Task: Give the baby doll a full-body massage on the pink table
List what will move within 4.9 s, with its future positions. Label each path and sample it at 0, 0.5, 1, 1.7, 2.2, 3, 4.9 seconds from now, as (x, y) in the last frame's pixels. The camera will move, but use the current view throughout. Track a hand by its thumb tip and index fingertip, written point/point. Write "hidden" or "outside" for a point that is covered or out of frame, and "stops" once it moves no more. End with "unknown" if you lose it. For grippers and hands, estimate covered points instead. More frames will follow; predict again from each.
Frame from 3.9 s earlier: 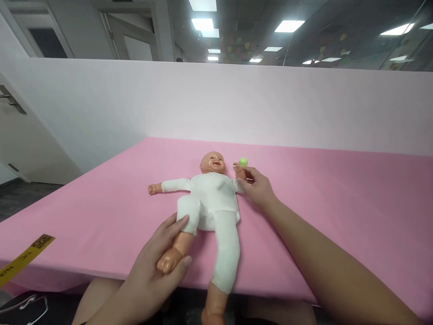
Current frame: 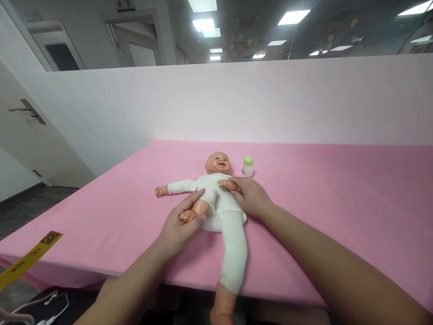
baby doll in white bodysuit: (220, 201) (219, 202) (219, 203) (220, 200) (222, 203) (218, 203) (211, 203)
left hand: (204, 215)/(203, 191) (182, 281)/(184, 244) (191, 269)/(193, 232) (213, 203)/(210, 185) (198, 225)/(195, 201) (185, 314)/(190, 277) (178, 180)/(171, 181)
right hand: (231, 189)/(226, 186) (260, 177)/(264, 170) (251, 179)/(256, 164) (228, 197)/(220, 192) (238, 187)/(235, 173) (267, 177)/(272, 175) outside/(237, 291)

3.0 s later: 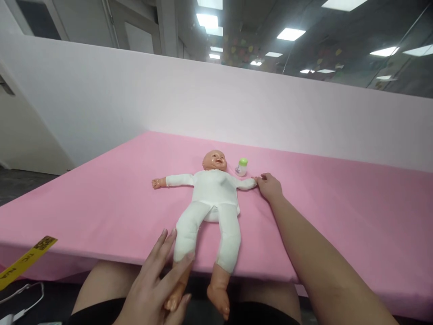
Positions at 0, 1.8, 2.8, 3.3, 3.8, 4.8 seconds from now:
left hand: (184, 289)/(192, 257) (179, 173)/(171, 173) (212, 181)/(214, 184) (192, 164)/(192, 165) (187, 163)/(186, 165) (209, 176)/(216, 168)
right hand: (258, 177)/(262, 176) (224, 293)/(234, 266) (219, 205)/(218, 186) (231, 244)/(244, 222) (232, 283)/(228, 264) (224, 201)/(230, 191)

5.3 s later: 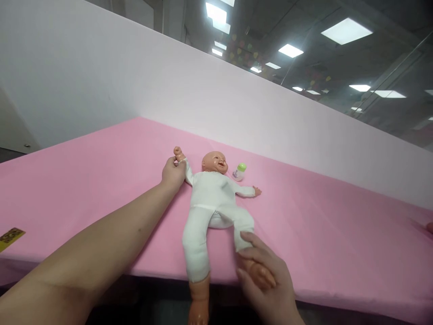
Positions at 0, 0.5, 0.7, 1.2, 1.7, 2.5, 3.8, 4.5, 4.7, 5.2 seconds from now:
left hand: (185, 161)/(182, 159) (189, 162)/(186, 158) (201, 169)/(201, 161) (210, 180)/(216, 172) (195, 165)/(194, 164) (189, 161)/(187, 163) (198, 167)/(196, 167) (200, 171)/(198, 167) (206, 177)/(208, 169) (206, 182)/(215, 177)
right hand: (241, 267)/(241, 256) (232, 298)/(230, 278) (239, 274)/(239, 260) (222, 213)/(224, 203) (226, 241)/(228, 229) (240, 289)/(236, 273) (233, 239)/(233, 228) (237, 290)/(228, 273) (235, 256)/(232, 243) (216, 215)/(217, 204)

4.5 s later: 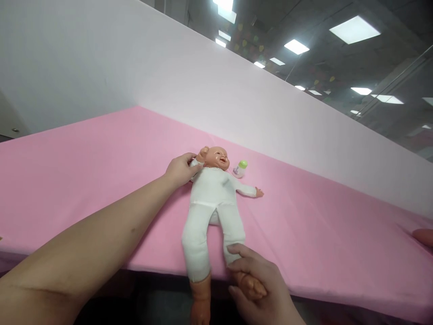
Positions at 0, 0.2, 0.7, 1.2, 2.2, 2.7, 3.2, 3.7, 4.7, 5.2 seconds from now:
left hand: (202, 166)/(199, 162) (208, 173)/(210, 165) (208, 178)/(216, 173) (198, 160)/(195, 157) (211, 176)/(218, 172) (206, 178)/(213, 174) (194, 161)/(190, 158) (197, 162)/(197, 157) (207, 173)/(210, 164) (177, 156)/(169, 148)
right hand: (238, 288)/(230, 271) (239, 255)/(236, 242) (218, 212)/(220, 201) (236, 274)/(235, 259) (229, 224)/(230, 212) (218, 207)/(219, 198) (233, 278)/(232, 261) (233, 293)/(231, 273) (226, 213)/(228, 204) (226, 310)/(217, 283)

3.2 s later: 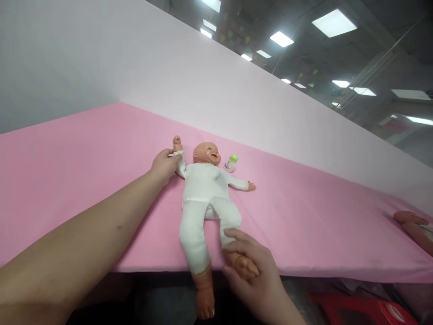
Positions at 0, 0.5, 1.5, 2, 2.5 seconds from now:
left hand: (183, 157)/(180, 154) (187, 158)/(187, 153) (197, 169)/(201, 159) (166, 153)/(156, 145) (178, 156)/(167, 140)
right hand: (227, 266)/(225, 250) (227, 279)/(225, 261) (218, 205)/(219, 197) (222, 296)/(212, 272) outside/(215, 292)

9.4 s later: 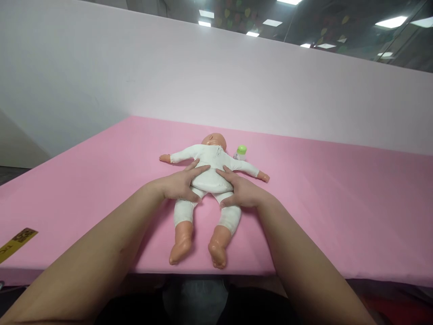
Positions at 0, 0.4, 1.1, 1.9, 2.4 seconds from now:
left hand: (197, 200)/(208, 165) (209, 184)/(210, 171) (216, 183)/(210, 189) (212, 181)/(206, 189) (208, 175)/(215, 174)
right hand: (223, 206)/(217, 170) (217, 193)/(217, 175) (220, 183)/(221, 190) (220, 183)/(220, 191) (217, 182)/(218, 177)

